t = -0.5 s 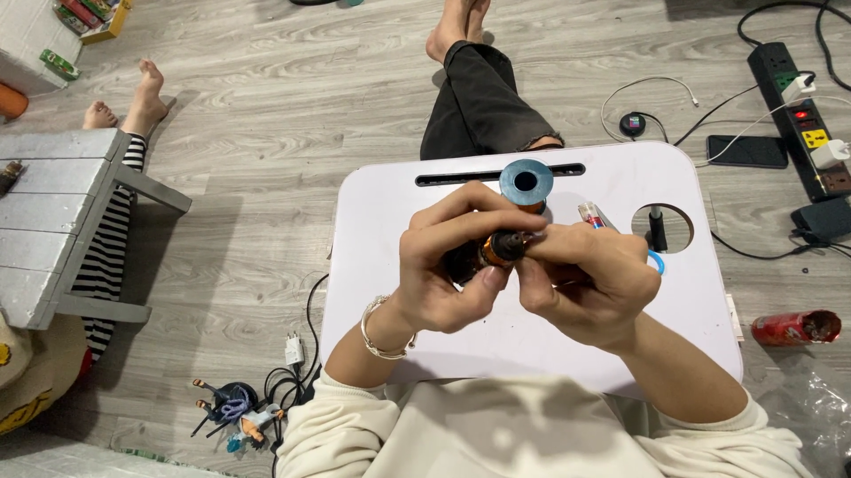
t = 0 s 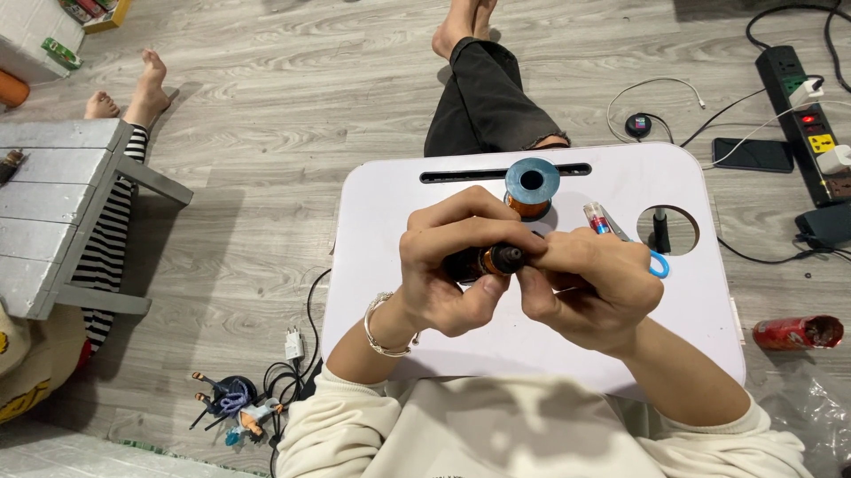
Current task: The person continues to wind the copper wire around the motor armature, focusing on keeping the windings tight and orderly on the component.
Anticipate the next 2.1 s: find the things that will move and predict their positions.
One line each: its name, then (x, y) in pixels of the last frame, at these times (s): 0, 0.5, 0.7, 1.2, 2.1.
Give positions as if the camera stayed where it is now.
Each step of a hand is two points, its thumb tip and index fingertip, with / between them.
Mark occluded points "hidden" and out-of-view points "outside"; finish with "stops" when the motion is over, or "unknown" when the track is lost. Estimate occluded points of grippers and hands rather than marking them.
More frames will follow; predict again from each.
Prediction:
motor armature with copper windings: (489, 260) (509, 249) (516, 241) (522, 234) (520, 235)
left hand: (502, 272)/(538, 244) (506, 266)/(541, 204) (502, 252)/(539, 201) (507, 244)/(552, 198) (497, 243)/(541, 206)
right hand: (517, 262)/(526, 271) (540, 249)/(542, 254) (545, 242)/(548, 252) (542, 240)/(545, 242) (547, 244)/(550, 248)

